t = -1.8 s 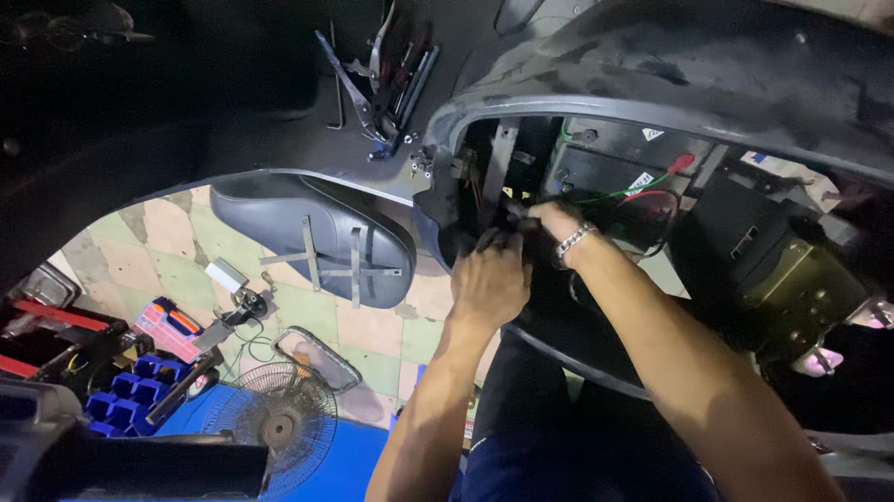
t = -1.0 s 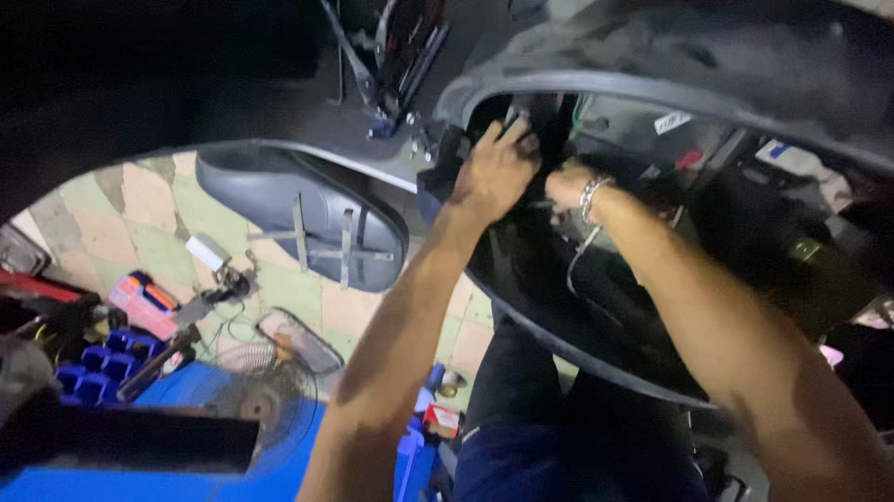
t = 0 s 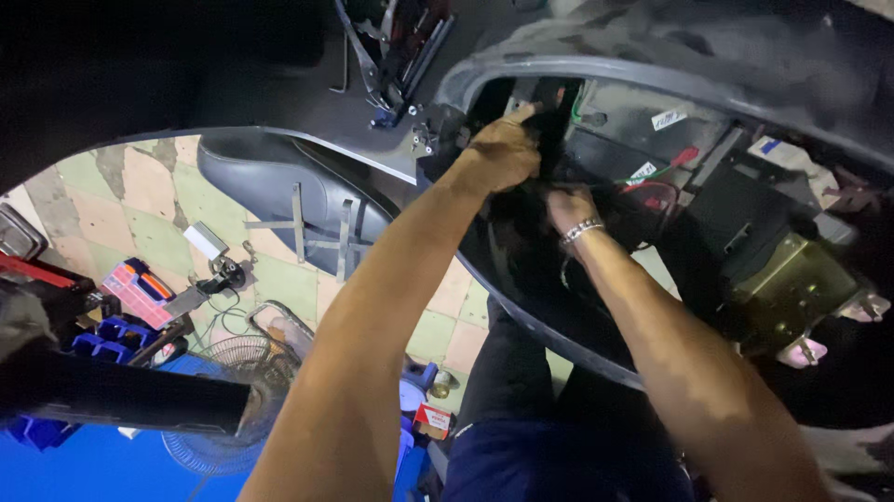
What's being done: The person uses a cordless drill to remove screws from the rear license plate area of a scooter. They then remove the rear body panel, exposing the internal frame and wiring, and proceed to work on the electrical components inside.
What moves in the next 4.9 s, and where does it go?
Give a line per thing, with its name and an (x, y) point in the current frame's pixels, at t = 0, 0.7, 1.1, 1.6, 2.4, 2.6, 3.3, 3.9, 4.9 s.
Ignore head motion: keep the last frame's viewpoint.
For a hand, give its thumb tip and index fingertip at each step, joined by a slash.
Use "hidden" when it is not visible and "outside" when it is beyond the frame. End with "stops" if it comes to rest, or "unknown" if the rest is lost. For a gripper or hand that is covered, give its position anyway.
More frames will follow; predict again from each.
wire harness with white connectors: (545, 181) (534, 192) (525, 195) (528, 195) (522, 196) (529, 169) (540, 160) (539, 157) (549, 169)
left hand: (526, 170)/(518, 177) (529, 177)/(526, 180) (522, 179)/(520, 182) (515, 183)/(515, 185) (512, 186)/(512, 183) (520, 182)/(519, 176) (535, 178)/(528, 161) (535, 172)/(533, 164) (542, 172)/(537, 169)
right hand: (549, 186)/(546, 196) (535, 198)/(517, 206) (532, 193)/(519, 201) (528, 194)/(517, 208) (524, 198)/(531, 191) (529, 173)/(543, 170) (539, 154)/(556, 146) (537, 140)/(549, 141) (547, 134)/(571, 117)

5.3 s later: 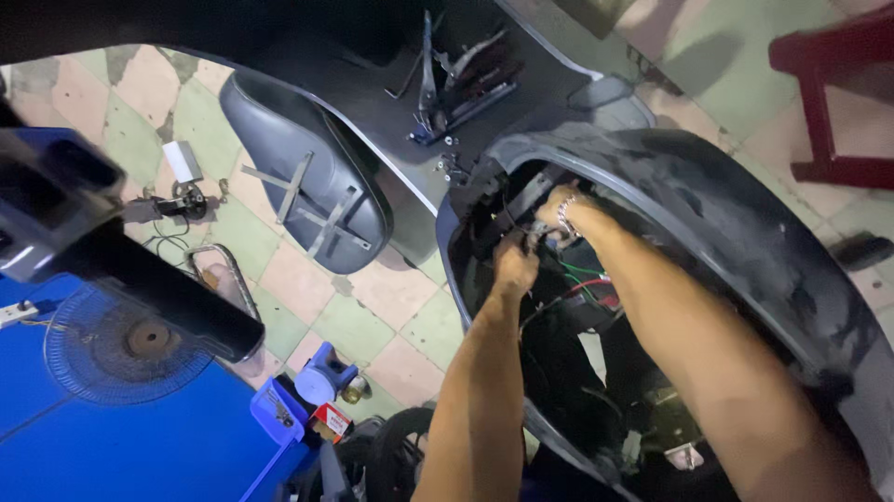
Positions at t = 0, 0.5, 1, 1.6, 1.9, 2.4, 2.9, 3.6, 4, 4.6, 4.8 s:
wire harness with white connectors: (535, 233) (538, 238) (541, 251) (523, 257) (514, 260) (524, 266) (526, 256) (519, 263) (517, 266) (521, 263) (534, 276)
left hand: (530, 243)/(525, 236) (536, 242)/(533, 235) (516, 244)/(523, 251) (535, 253)/(532, 251) (514, 257)/(511, 248) (515, 266)/(516, 257) (521, 253)/(529, 251) (513, 260)/(515, 251) (498, 269)/(507, 263) (520, 282)/(526, 271) (524, 284)/(533, 280)
right hand: (535, 216)/(547, 229) (546, 215)/(565, 218) (549, 241)/(548, 253) (515, 250)/(513, 232) (532, 254)/(528, 247) (532, 241)/(532, 237) (533, 246)/(526, 242) (509, 259)/(507, 250) (502, 259)/(502, 250) (508, 250)/(512, 243) (515, 262)/(514, 235)

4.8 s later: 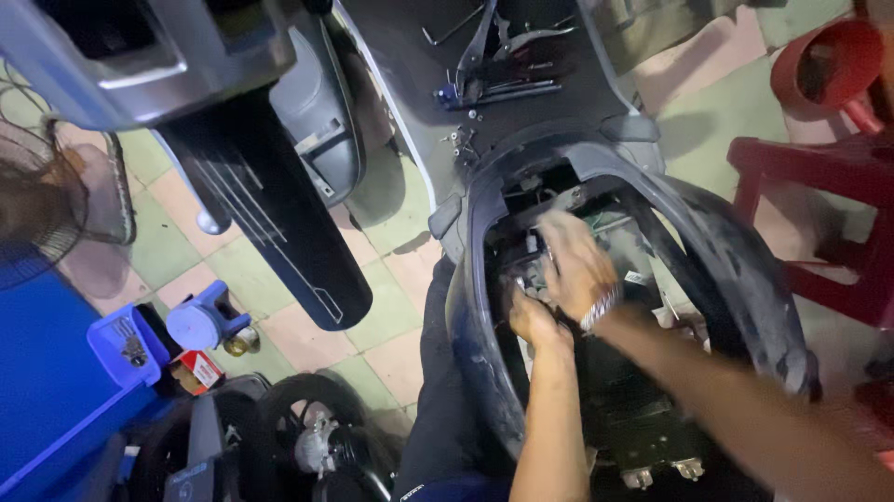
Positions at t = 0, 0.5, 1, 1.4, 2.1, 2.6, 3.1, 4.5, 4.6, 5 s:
wire harness with white connectors: (531, 279) (536, 247) (532, 231) (548, 243) (565, 249) (556, 237) (560, 238) (546, 230) (539, 232) (541, 236)
left hand: (518, 284)/(529, 283) (505, 243)/(508, 241) (518, 193)/(509, 226) (506, 222)/(500, 238) (536, 228)/(540, 226) (540, 226)/(544, 226) (545, 232)/(547, 225) (532, 227)/(538, 232) stops
right hand: (545, 265)/(550, 239) (554, 246)/(547, 232) (536, 230)/(527, 221) (559, 251)/(557, 247) (581, 262)/(582, 247) (567, 245)/(570, 246) (569, 234)/(568, 249) (544, 231)/(543, 242) (541, 231)/(542, 249) (541, 241)/(536, 251)

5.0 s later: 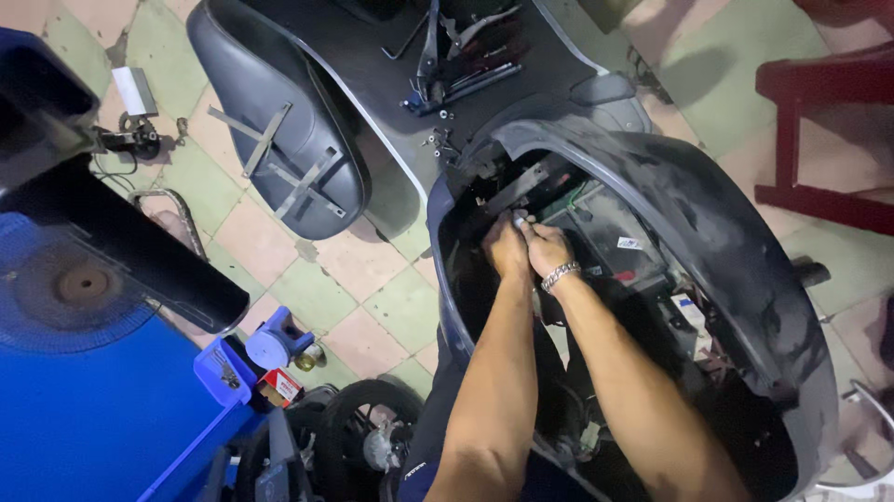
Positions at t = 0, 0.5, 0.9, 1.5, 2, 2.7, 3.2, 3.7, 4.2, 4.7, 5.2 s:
black and red cordless drill: (810, 273) (810, 273) (810, 273) (810, 273) (810, 273) (810, 273) (810, 273) (762, 293) outside outside outside
left hand: (507, 214)/(523, 215) (502, 220)/(519, 217) (515, 227)/(512, 221) (569, 283)/(554, 247) outside outside (739, 406)/(734, 391) (749, 305)/(743, 267) outside outside (536, 483)/(537, 457)
right hand: (522, 224)/(523, 234) (520, 225)/(516, 241) (532, 206)/(528, 210) (595, 337)/(616, 309) outside outside outside (721, 466)/(715, 455) outside outside outside

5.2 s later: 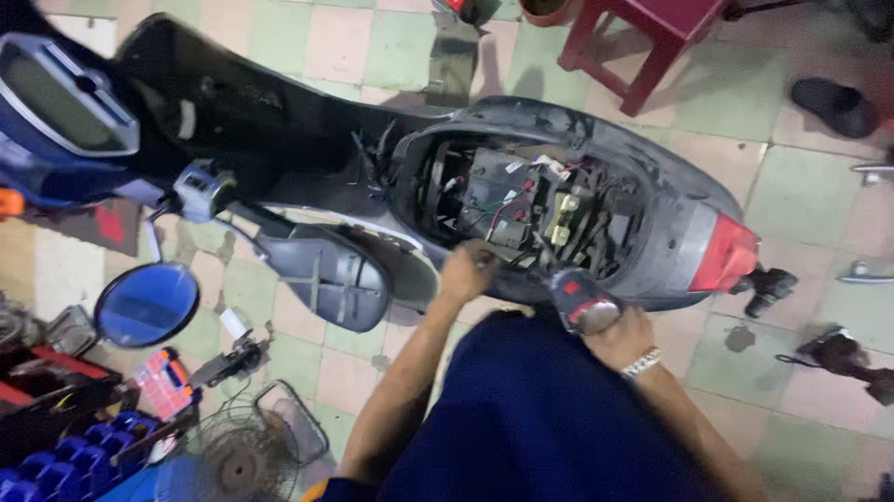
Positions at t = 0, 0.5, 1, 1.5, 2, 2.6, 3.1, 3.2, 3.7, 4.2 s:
black and red cordless drill: (584, 303) (541, 237) (526, 213) (523, 204) (511, 190) (498, 176) (498, 180) (500, 180) (474, 184) (469, 159)
left hand: (494, 263)/(488, 253) (480, 181)/(473, 174) (501, 203)/(472, 174) (505, 195)/(493, 183) (496, 196)/(468, 172) (501, 199)/(484, 175) (501, 207)/(485, 179) (502, 210)/(485, 179) (476, 210)/(469, 205) (463, 128)/(451, 145)
right hand: (583, 330)/(606, 310) (538, 267)/(540, 254) (527, 249)/(532, 242) (519, 240)/(527, 234) (507, 224)/(516, 219) (496, 207)/(505, 204) (496, 209)/(506, 205) (497, 209)/(507, 205) (485, 187)/(495, 177) (473, 192)/(494, 198)

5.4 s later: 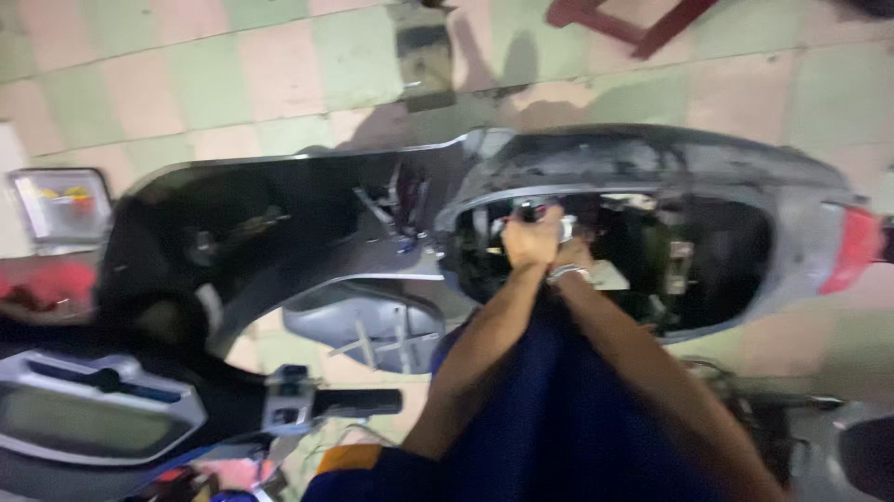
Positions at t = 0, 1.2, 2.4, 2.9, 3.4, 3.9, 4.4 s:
black and red cordless drill: (556, 226) (567, 226) (574, 267) (562, 276) (557, 262) (557, 266) (557, 271)
left hand: (555, 205)/(535, 209) (527, 218)/(517, 201) (521, 247)/(515, 249) (531, 263)/(533, 260) (519, 254)/(517, 261) (535, 245)/(524, 252) (528, 258)/(526, 260)
right hand: (551, 241)/(574, 240) (551, 253)/(572, 254) (583, 290)/(600, 276) (577, 294)/(590, 275) (563, 288)/(575, 268) (558, 288)/(577, 272) (562, 281)/(566, 276)

